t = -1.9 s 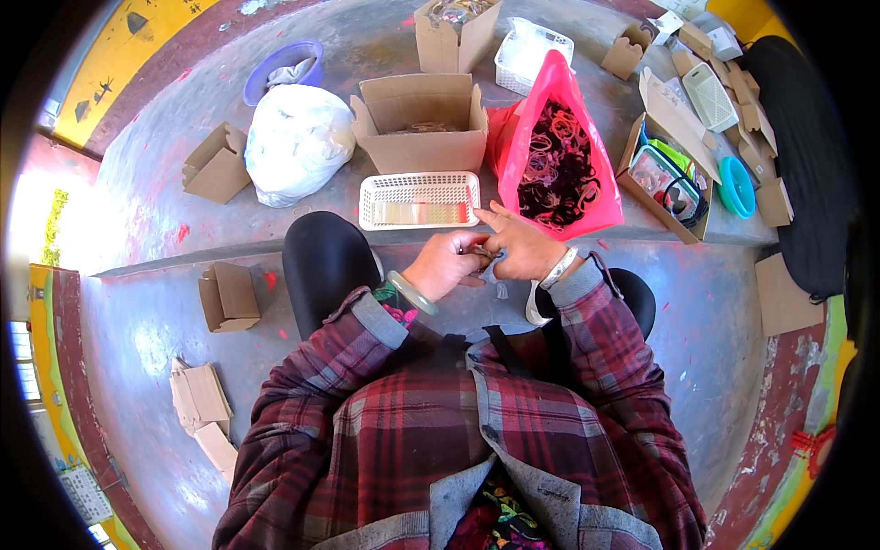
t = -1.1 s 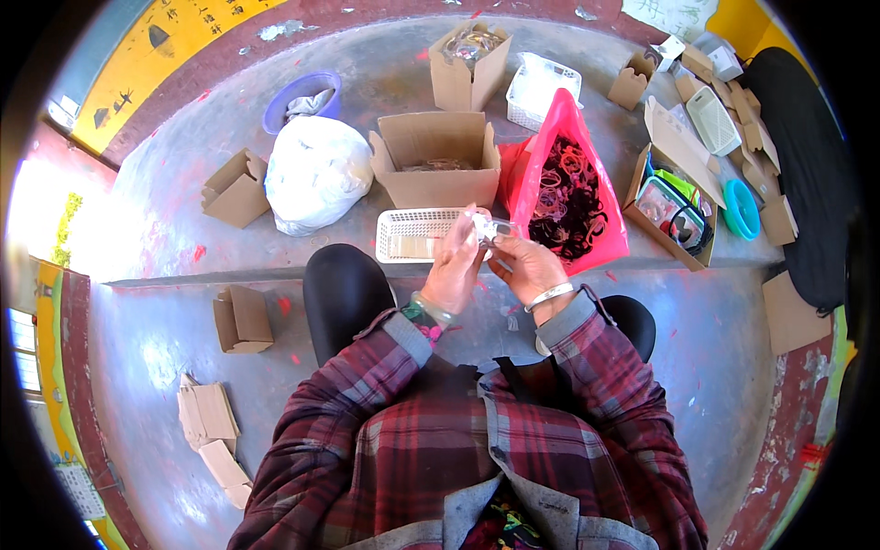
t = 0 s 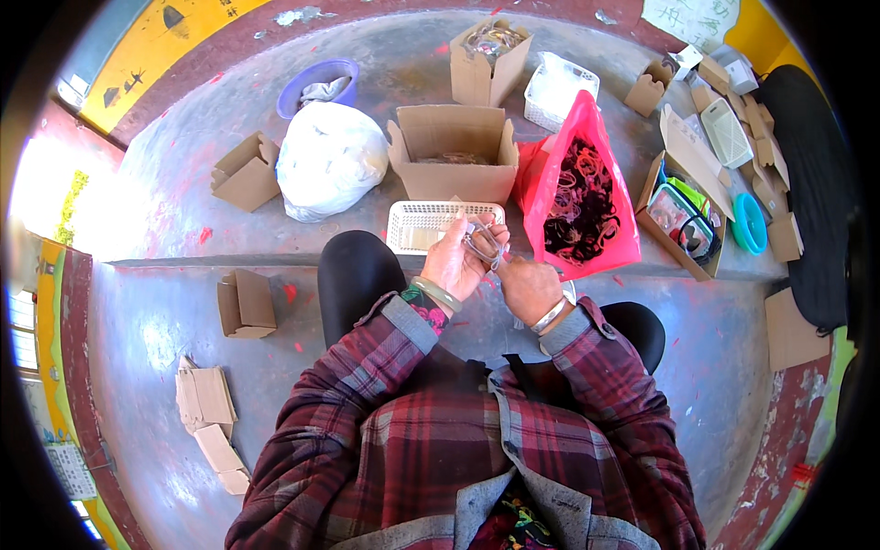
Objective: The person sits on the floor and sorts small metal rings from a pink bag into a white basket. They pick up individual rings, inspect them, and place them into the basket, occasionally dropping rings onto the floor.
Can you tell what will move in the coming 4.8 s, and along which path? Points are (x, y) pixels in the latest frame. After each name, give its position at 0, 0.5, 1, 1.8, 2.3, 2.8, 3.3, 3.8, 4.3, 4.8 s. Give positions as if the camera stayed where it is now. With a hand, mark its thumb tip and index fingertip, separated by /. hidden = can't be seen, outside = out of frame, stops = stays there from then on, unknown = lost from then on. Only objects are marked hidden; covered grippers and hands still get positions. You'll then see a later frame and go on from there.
small clear plastic packet with a brown ring band: (481, 243) (477, 251) (483, 250) (483, 254) (485, 238) (512, 253) (502, 251) (506, 257) (506, 259) (510, 264)
left hand: (460, 214)/(490, 218) (454, 214)/(477, 215) (456, 220)/(486, 221) (470, 224)/(490, 227) (464, 221)/(479, 207) (491, 246)/(493, 213) (503, 256)/(512, 253) (509, 263)/(516, 258) stops
right hand: (508, 275)/(505, 268) (502, 280)/(500, 271) (498, 277)/(501, 276) (498, 279)/(498, 275) (495, 251)/(497, 240) (524, 257)/(518, 238) (523, 249)/(522, 232) (517, 254)/(517, 242) (523, 249)/(524, 247) (526, 257)/(532, 255)

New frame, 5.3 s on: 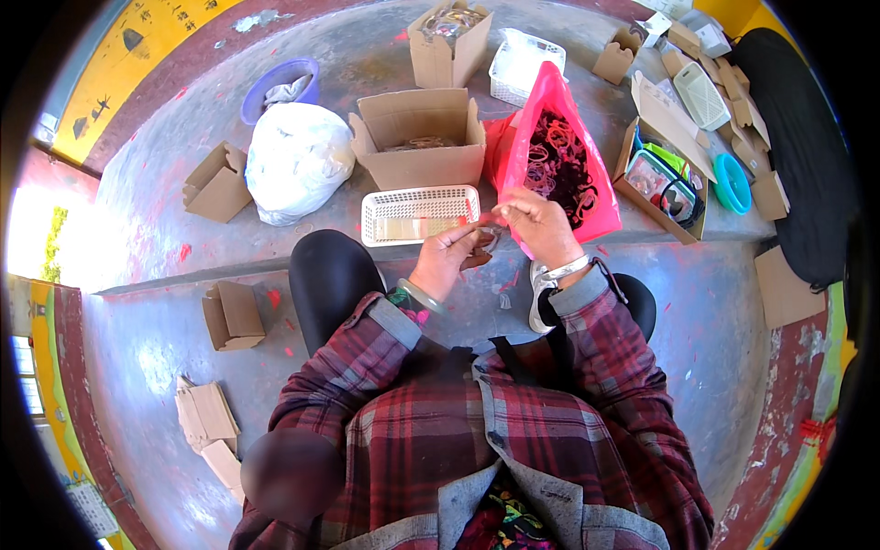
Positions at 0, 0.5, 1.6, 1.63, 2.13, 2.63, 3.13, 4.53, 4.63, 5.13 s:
right hand: (502, 217)/(498, 211) (498, 234)/(495, 223) (496, 237)/(497, 228) (496, 237)/(497, 228) (495, 241)/(493, 231) (494, 244)/(496, 241) (490, 239)/(497, 232) (484, 226)/(481, 221) (487, 222)/(483, 219) (494, 214)/(488, 221)

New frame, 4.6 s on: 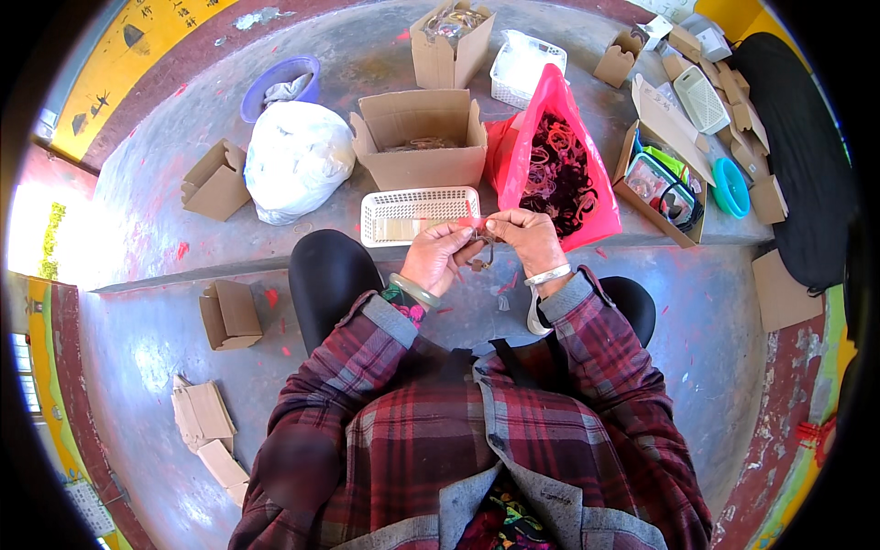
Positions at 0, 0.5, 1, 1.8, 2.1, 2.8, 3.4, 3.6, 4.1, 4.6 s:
left hand: (463, 230)/(473, 225) (470, 234)/(483, 224) (465, 235)/(478, 225) (467, 261)/(474, 255) (467, 260)/(475, 256) (467, 263)/(478, 258) (467, 265)/(478, 260) (468, 256)/(478, 252) (468, 254)/(472, 245) (465, 248)/(474, 247)
right hand: (489, 224)/(485, 220) (496, 216)/(491, 222) (489, 228)/(486, 223) (480, 257)/(484, 256) (479, 259)/(483, 255) (477, 260)/(480, 260) (478, 262)/(481, 260) (480, 255)/(481, 252) (482, 253)/(485, 249) (482, 250)/(487, 246)

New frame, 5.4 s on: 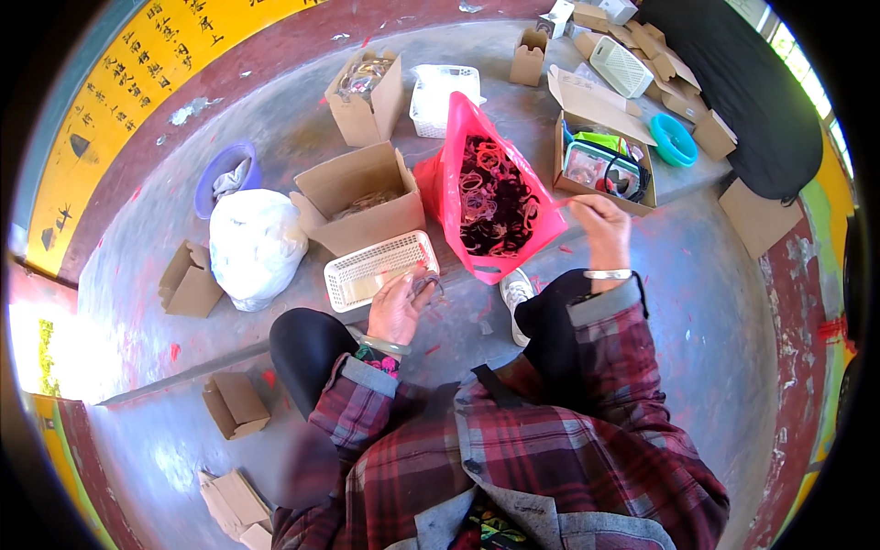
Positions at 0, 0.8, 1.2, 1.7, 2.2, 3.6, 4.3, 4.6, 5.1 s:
small clear plastic packet with a brown ring band: (425, 286) (433, 293) (431, 293) (432, 295) (443, 295) (454, 299) stops
thin red peel-off strip: (557, 205) (648, 295) (647, 308) hidden hidden hidden hidden hidden hidden
left hand: (405, 277)/(418, 269) (413, 280)/(424, 274) (409, 280)/(423, 274) (411, 281)/(425, 275) (422, 280)/(439, 273) (434, 284)/(442, 280) (438, 286)/(448, 282) (436, 284)/(448, 281) (428, 285)/(442, 278)
right hand: (574, 206)/(572, 202) (654, 292)/(657, 290) (649, 307)/(650, 299) (651, 292)/(649, 302) (615, 226)/(608, 224) (450, 283)/(453, 280) (451, 285)/(447, 276) (454, 281)/(447, 276) (459, 285)/(449, 284)

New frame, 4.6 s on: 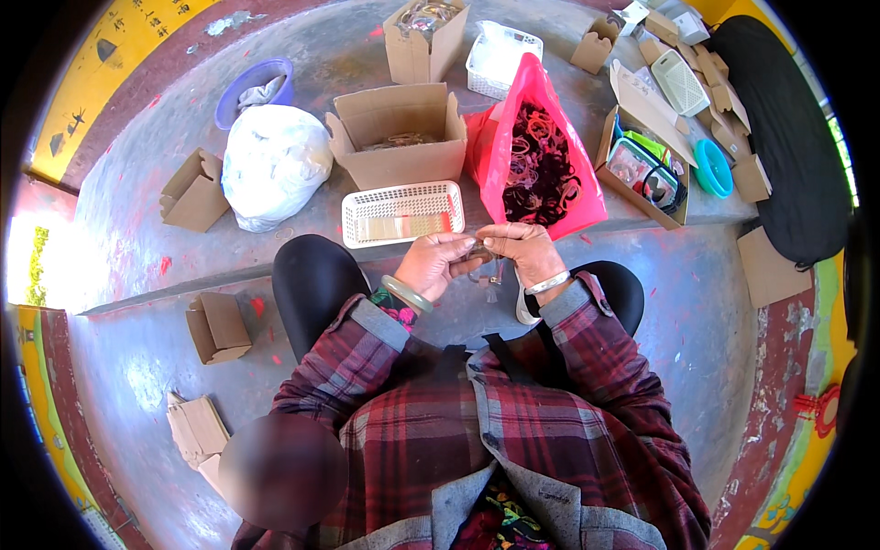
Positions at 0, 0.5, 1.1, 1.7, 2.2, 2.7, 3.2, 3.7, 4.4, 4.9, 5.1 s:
small clear plastic packet with a brown ring band: (484, 265) (483, 266) (481, 267) (473, 258) (478, 259) (478, 263) (479, 259) (475, 257) stops
left hand: (468, 240)/(480, 240) (459, 239)/(474, 235) (466, 237)/(476, 238) (462, 234)/(471, 236) (467, 235)/(477, 237) (470, 242)/(479, 241) (468, 237)/(476, 238) (465, 234)/(473, 236) (465, 234)/(472, 242) (456, 227)/(466, 230) (459, 235)/(469, 238)
right hand: (489, 241)/(481, 234) (491, 246)/(481, 243) (495, 252)/(482, 251) (484, 241)/(483, 237) (489, 239)/(488, 238) (479, 250)/(485, 250) (487, 244)/(488, 246) (490, 240)/(490, 241) (496, 234)/(494, 238) (505, 220)/(499, 226) (491, 233)/(488, 235)

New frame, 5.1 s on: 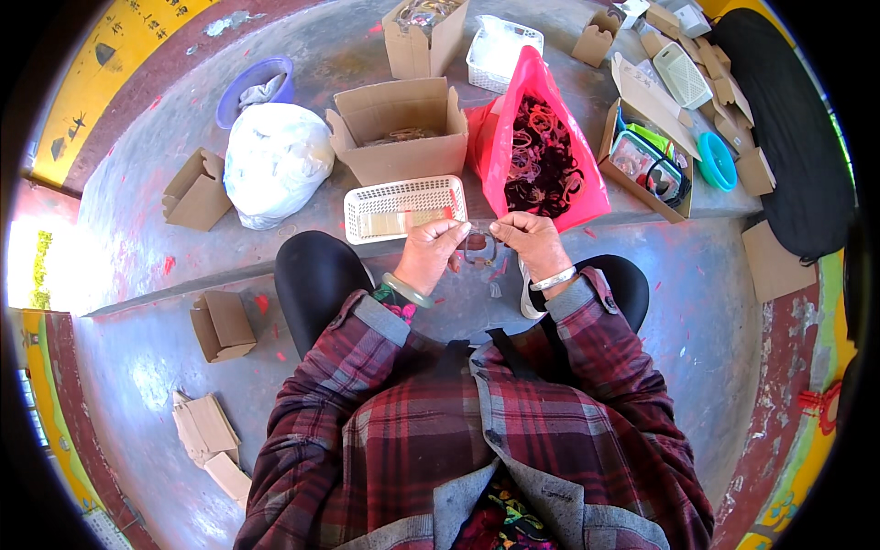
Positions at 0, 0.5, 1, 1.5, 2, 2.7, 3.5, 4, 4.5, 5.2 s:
small clear plastic packet with a brown ring band: (478, 246) (479, 256) (481, 253) (481, 257) (478, 253) (480, 250) (481, 250) (483, 240) (433, 177) (408, 134)
left hand: (461, 229)/(471, 232) (472, 232)/(478, 241) (466, 232)/(478, 234) (473, 237)/(480, 244) (461, 228)/(471, 235) (461, 227)/(470, 235) (462, 226)/(472, 232) (470, 233)/(479, 238) (426, 181)/(434, 180) (357, 170)/(368, 167)
right hand: (494, 227)/(491, 229) (490, 235)/(488, 239) (494, 231)/(491, 236) (486, 237)/(487, 238) (496, 228)/(501, 235) (494, 228)/(490, 231) (495, 228)/(492, 230) (503, 217)/(498, 222) (511, 212)/(500, 219) (504, 222)/(493, 231)

